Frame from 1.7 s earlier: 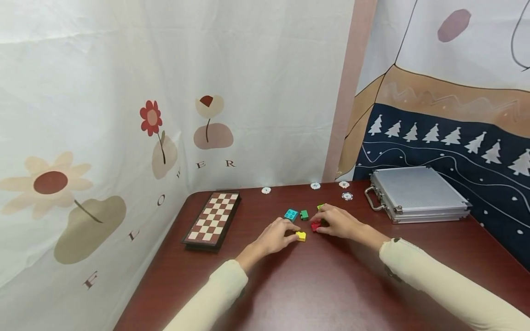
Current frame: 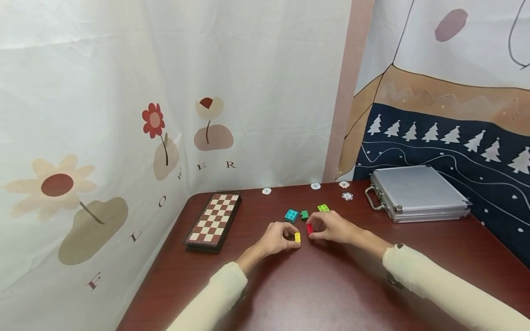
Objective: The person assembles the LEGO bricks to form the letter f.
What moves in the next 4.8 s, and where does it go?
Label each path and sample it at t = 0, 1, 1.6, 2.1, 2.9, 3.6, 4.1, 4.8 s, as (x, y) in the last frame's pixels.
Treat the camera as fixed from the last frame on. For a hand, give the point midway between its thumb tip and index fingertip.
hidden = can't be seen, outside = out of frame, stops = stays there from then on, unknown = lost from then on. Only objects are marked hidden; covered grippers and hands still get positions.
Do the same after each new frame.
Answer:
red LEGO brick: (310, 229) (297, 233) stops
long lime green LEGO brick: (324, 209) (324, 209) (324, 209) (324, 209) (325, 210) (328, 212) (311, 219) (299, 230)
right hand: (301, 232) (289, 237) (288, 238) (297, 220) (318, 211) (318, 213) (303, 221) (291, 233)

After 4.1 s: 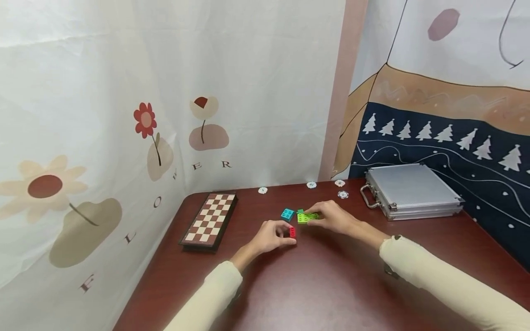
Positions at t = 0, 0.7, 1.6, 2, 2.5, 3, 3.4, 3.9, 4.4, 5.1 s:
long lime green LEGO brick: (307, 218) (295, 230) stops
small dark green LEGO brick: (300, 211) (300, 211) (300, 211) (300, 211) (300, 211) (300, 213) (301, 212) (298, 210) (293, 220) (292, 226)
right hand: (299, 220) (287, 232) (285, 233) (284, 232) (297, 210) (292, 213) (293, 213) (291, 212) (285, 222) (285, 228)

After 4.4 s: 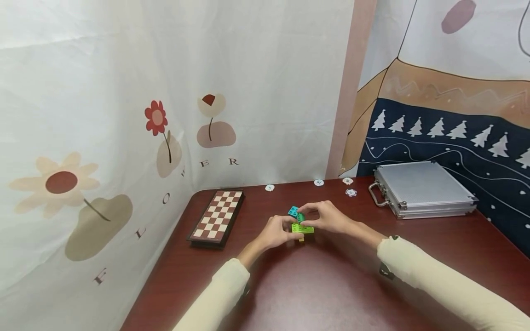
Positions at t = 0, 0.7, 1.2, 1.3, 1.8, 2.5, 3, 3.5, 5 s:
turquoise square LEGO brick: (293, 211) (293, 211) (293, 211) (293, 211) (293, 211) (293, 211) (293, 211) (293, 211) (310, 214)

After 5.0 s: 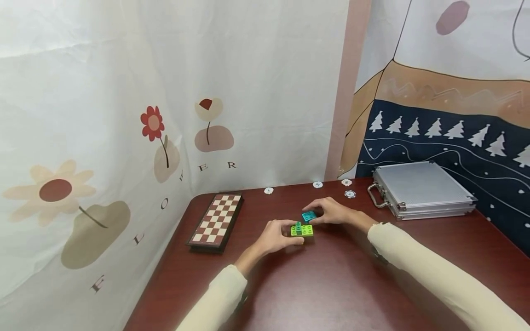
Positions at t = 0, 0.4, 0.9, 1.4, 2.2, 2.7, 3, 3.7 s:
right hand: (300, 218) (299, 216) (298, 209) (292, 218) (290, 225) stops

